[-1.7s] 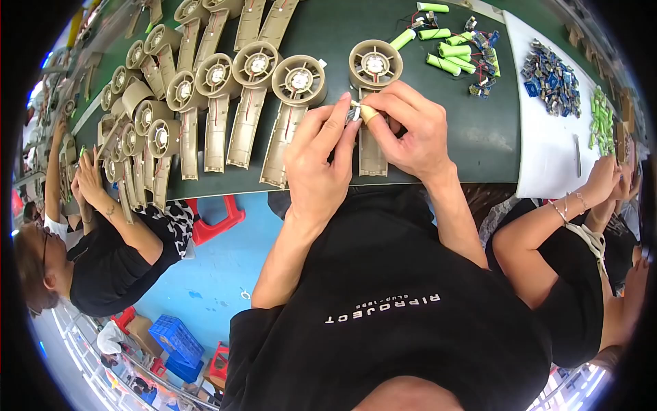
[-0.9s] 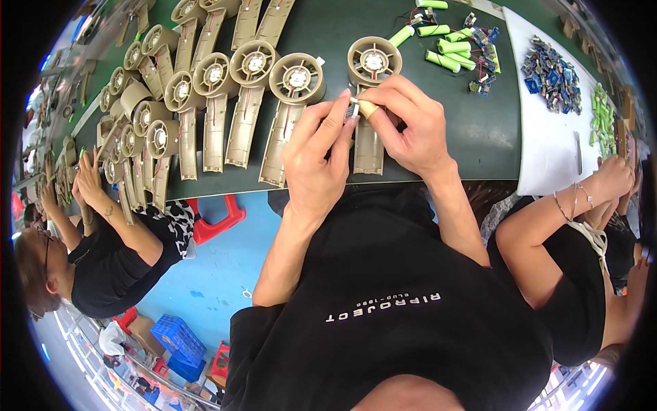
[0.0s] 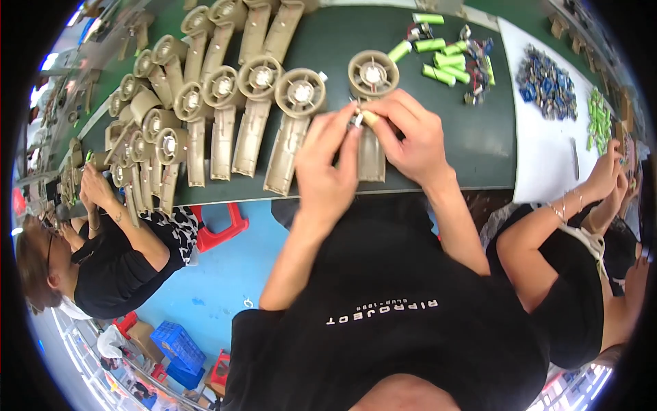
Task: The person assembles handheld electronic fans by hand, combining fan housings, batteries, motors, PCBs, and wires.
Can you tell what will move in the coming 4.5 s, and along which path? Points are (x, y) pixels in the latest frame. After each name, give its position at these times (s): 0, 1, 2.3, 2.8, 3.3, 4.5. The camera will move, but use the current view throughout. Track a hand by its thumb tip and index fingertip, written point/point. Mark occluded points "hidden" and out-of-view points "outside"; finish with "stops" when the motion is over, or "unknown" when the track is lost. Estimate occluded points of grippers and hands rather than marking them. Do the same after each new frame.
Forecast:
beige fan housing: (372, 105) (138, 34) (130, 45) (130, 45) (130, 45) hidden
beige fan housing: hidden hidden (379, 122) (145, 27) stops
blue circuit board with green battery: (356, 119) (155, 43) (127, 51) (127, 51) (127, 51) hidden
blue circuit board with green battery: hidden hidden hidden (441, 20) (310, 135) (348, 134)
left hand: (356, 131)/(355, 105) (145, 29)/(146, 20) (343, 188)/(335, 180) (326, 176)/(321, 165) (315, 161)/(313, 130) (345, 150)/(339, 123)
right hand: (372, 118)/(368, 109) (402, 117)/(408, 103) (436, 82)/(427, 60) (444, 31)/(451, 13) (401, 142)/(395, 118) (365, 134)/(363, 127)

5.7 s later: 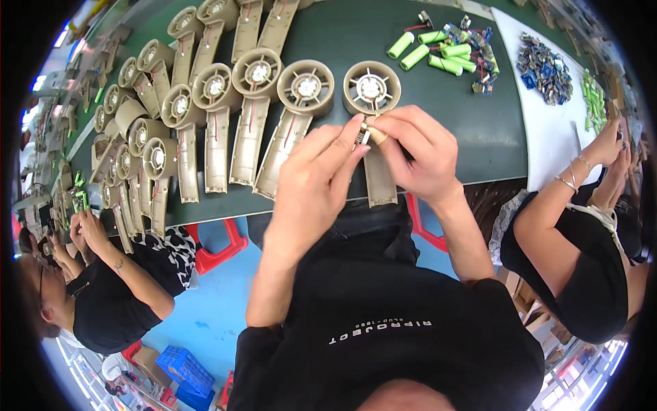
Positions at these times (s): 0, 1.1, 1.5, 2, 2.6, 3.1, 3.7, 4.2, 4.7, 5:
beige fan housing: hidden (110, 48) (105, 55) outside (390, 127) (393, 135) stops
blue circuit board with green battery: (362, 135) (131, 44) (131, 44) hidden hidden hidden hidden hidden hidden hidden
blue circuit board with green battery: hidden hidden hidden hidden (429, 20) (361, 115) (346, 151) (356, 141) (371, 143) (371, 144)
left hand: (359, 155)/(360, 120) (122, 52)/(115, 51) (113, 62)/(111, 63) (174, 37)/(152, 39) (407, 201)/(389, 200) (380, 144)/(340, 52) (371, 145)/(372, 141) (352, 154)/(356, 130) (364, 160)/(366, 129) (364, 162)/(366, 130)
right hand: (377, 131)/(375, 123) (403, 125)/(406, 113) (406, 127)/(409, 115) (403, 113)/(403, 99) (428, 19)/(434, 12) (406, 107)/(406, 67) (388, 149)/(386, 138) (386, 144)/(388, 135) stops

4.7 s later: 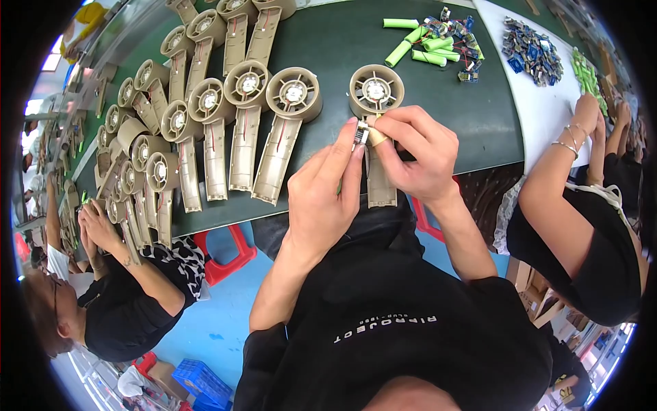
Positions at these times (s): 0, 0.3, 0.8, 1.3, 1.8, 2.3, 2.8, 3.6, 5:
beige fan housing: (378, 121) (378, 121) (378, 121) (378, 121) (291, 76) (122, 58) (109, 69) (109, 69) hidden
beige fan housing: hidden hidden hidden hidden (156, 31) (156, 31) (150, 40) (368, 131) (377, 122)
blue circuit board with green battery: (360, 135) (360, 135) (364, 134) (368, 137) (294, 106) (122, 63) hidden hidden hidden
blue circuit board with green battery: hidden hidden hidden hidden hidden hidden hidden (473, 23) (404, 128)
left hand: (355, 152)/(353, 121) (355, 154)/(353, 122) (355, 154)/(356, 121) (354, 156)/(360, 123) (281, 120)/(261, 71) (127, 60)/(121, 62) (149, 32)/(141, 28) (377, 128)/(354, 76) (384, 151)/(397, 92)
right hand: (377, 133)/(375, 122) (374, 133)/(373, 123) (378, 131)/(379, 124) (381, 131)/(381, 124) (424, 111)/(428, 87) (402, 114)/(403, 96) (397, 120)/(398, 107) (474, 25)/(476, 8) (427, 123)/(390, 66)

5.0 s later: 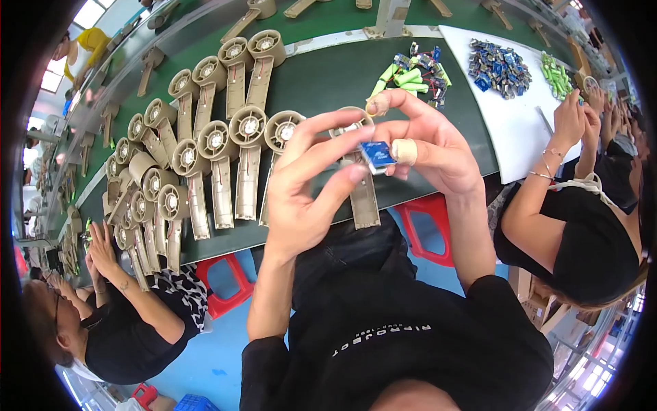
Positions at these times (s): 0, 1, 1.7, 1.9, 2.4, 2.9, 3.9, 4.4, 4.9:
beige fan housing: (357, 159) (357, 159) (357, 159) (357, 159) (357, 159) (357, 159) (138, 74) (127, 93) (127, 93)
beige fan housing: hidden hidden hidden hidden hidden hidden (102, 109) (114, 100) (110, 82)
blue circuit board with green battery: (377, 155) (350, 177) (331, 166) (339, 163) (347, 165) (345, 164) (128, 75) (124, 103) (124, 103)
left hand: (363, 175)/(368, 127) (355, 183)/(351, 179) (334, 177)/(329, 154) (337, 176)/(335, 154) (346, 178)/(343, 150) (342, 178)/(340, 151) (133, 82)/(124, 77) (115, 117)/(111, 116) (117, 90)/(110, 94)
right hand: (392, 149)/(363, 107) (369, 172)/(356, 162) (357, 165)/(359, 157) (355, 163)/(357, 156) (362, 162)/(360, 157) (357, 158)/(356, 151) (374, 144)/(373, 121) (387, 150)/(388, 133) (383, 148)/(386, 132)

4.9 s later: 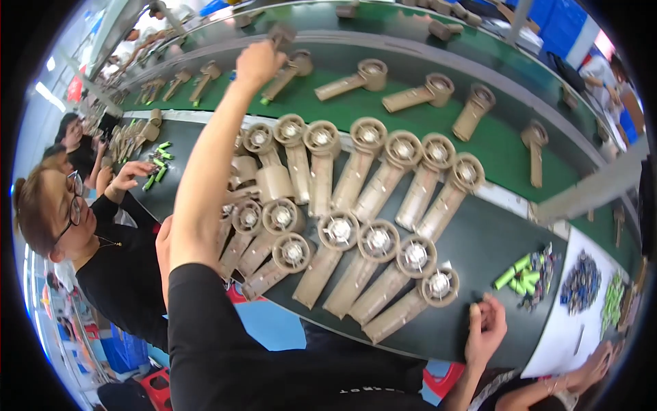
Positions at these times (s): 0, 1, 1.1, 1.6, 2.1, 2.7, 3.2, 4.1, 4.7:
beige fan housing: (277, 41) (471, 328) (471, 328) (471, 328) (471, 328) (471, 328) (471, 328) (466, 323) (294, 74)
blue circuit board with green battery: hidden (550, 276) (543, 298) (447, 341) (442, 332) (455, 323) (456, 323) (445, 318) (280, 76)
left hand: (280, 56)/(270, 53) (450, 352)/(441, 351) (458, 349)/(454, 343) (438, 330)/(454, 318) (454, 316)/(455, 309) (442, 320)/(455, 303) (443, 322)/(459, 308) (439, 314)/(442, 273) (290, 80)/(288, 71)
right hand: (473, 308)/(484, 298) (540, 280)/(561, 258) (536, 304)/(565, 278) (477, 334)/(484, 319) (461, 315)/(466, 311) (462, 314)/(464, 311) (463, 316)/(467, 313) (490, 312)/(502, 297) (473, 304)/(480, 292)

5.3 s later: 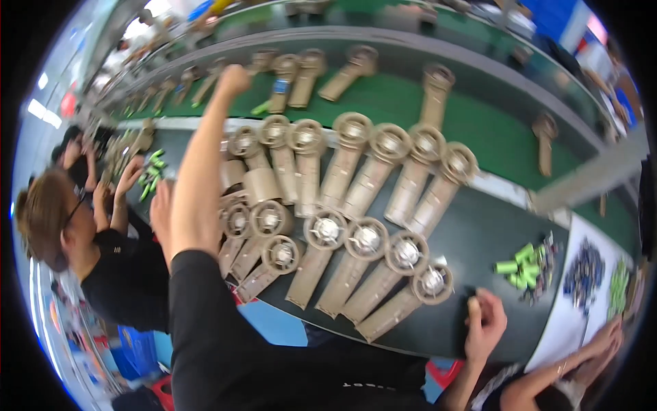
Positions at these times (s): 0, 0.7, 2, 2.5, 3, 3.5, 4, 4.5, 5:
beige fan housing: (257, 63) (467, 317) (471, 311) (471, 311) (471, 311) (471, 311) (471, 311) (467, 304) (307, 70)
blue circuit board with green battery: hidden (546, 249) (441, 305) (451, 303) (455, 308) (456, 307) (461, 311) (449, 301) (295, 68)
left hand: (254, 79)/(247, 83) (430, 339)/(424, 337) (451, 309)/(451, 306) (446, 313)/(453, 298) (447, 318)/(460, 302) (448, 315)/(460, 300) (450, 318)/(466, 304) (436, 311)/(446, 280) (298, 76)/(292, 67)
right hand: (473, 302)/(478, 294) (537, 254)/(551, 246) (464, 312)/(466, 304) (463, 308)/(466, 304) (467, 307)/(470, 304) (465, 307)/(470, 305) (469, 308)/(472, 307) (493, 307)/(506, 292) (476, 298)/(486, 282)

